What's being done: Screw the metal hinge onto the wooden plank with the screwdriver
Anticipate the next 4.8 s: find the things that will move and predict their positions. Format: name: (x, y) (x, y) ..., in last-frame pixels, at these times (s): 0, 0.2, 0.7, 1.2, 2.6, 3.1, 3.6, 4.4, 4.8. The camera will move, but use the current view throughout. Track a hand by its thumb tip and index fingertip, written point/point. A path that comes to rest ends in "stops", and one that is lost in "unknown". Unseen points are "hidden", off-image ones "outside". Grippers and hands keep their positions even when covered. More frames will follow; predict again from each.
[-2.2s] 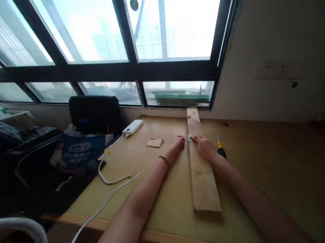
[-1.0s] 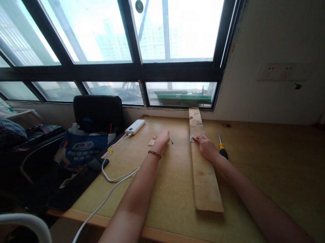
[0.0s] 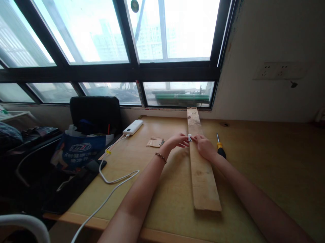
yellow and black screwdriver: (220, 147) (220, 147) (220, 147) (220, 147) (219, 147) (210, 146) (186, 151) (171, 145) (170, 146)
small metal hinge: (189, 138) (189, 138) (189, 137) (182, 135) (156, 141) stops
left hand: (190, 137)/(191, 141) (190, 137)/(189, 141) (189, 138)/(188, 139) (181, 137)/(180, 136) (154, 139)/(153, 138) (195, 159)/(195, 154) (185, 151)/(187, 154) (172, 149)/(168, 146) (172, 148)/(168, 147)
right hand: (198, 141)/(194, 140) (198, 141)/(194, 140) (197, 140)/(195, 140) (199, 142)/(191, 135) (216, 154)/(215, 147) (210, 161)/(207, 150) (197, 183)/(199, 156) (204, 165)/(205, 149) (204, 164)/(206, 149)

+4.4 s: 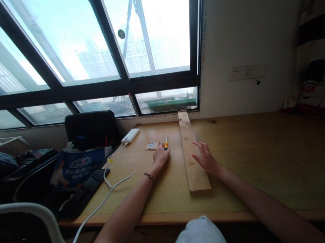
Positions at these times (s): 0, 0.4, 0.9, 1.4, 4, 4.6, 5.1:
long wooden plank: (191, 152) (191, 152) (191, 152) (191, 152) (134, 151) (131, 152) (131, 152)
left hand: (168, 149)/(165, 148) (168, 149)/(164, 148) (168, 147)/(164, 146) (181, 150)/(182, 147) (131, 147)/(129, 145) (197, 150)/(195, 145) (197, 153)/(197, 145)
right hand: (194, 156)/(193, 143) (194, 155)/(194, 143) (194, 155)/(193, 143) (198, 149)/(200, 145) (191, 156)/(190, 152) (193, 154)/(191, 144) (192, 158)/(189, 145)

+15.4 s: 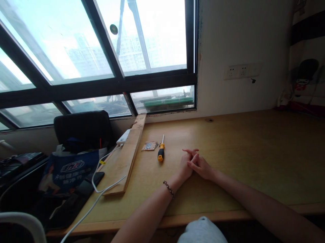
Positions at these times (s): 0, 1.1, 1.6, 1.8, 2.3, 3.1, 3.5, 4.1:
yellow and black screwdriver: (161, 150) (163, 146) (191, 153) (194, 155) (221, 138) (234, 141) (236, 141) (242, 149)
left hand: (197, 155)/(199, 151) (165, 148)/(162, 149) (192, 150)/(194, 152) (196, 153)/(199, 154) (192, 154)/(191, 160) (189, 153)/(188, 158) (177, 147)/(175, 150) (162, 145)/(159, 146)
right hand: (188, 162)/(185, 151) (193, 153)/(193, 158) (194, 149)/(191, 151) (195, 148)/(192, 153) (217, 136)/(219, 138) (233, 142)/(238, 142) (233, 142)/(238, 142) (201, 147)/(201, 141)

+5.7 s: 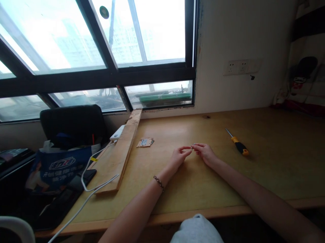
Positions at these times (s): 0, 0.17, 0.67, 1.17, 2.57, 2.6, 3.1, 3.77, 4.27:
small dark screw: (192, 146) (203, 139) hidden hidden hidden hidden hidden (230, 142) (230, 142)
small dark screws: (152, 142) (152, 142) (152, 142) (152, 142) (155, 143) (155, 143) (157, 144) (194, 146) (194, 147)
left hand: (192, 150)/(192, 149) (191, 150)/(190, 148) (176, 145)/(176, 144) (153, 143)/(152, 143) (155, 144)/(154, 145) (155, 144)/(154, 145) (157, 144)/(156, 146) (193, 148)/(193, 150) (193, 149)/(192, 150)
right hand: (192, 146)/(193, 146) (202, 139)/(202, 140) (226, 141)/(227, 140) unknown

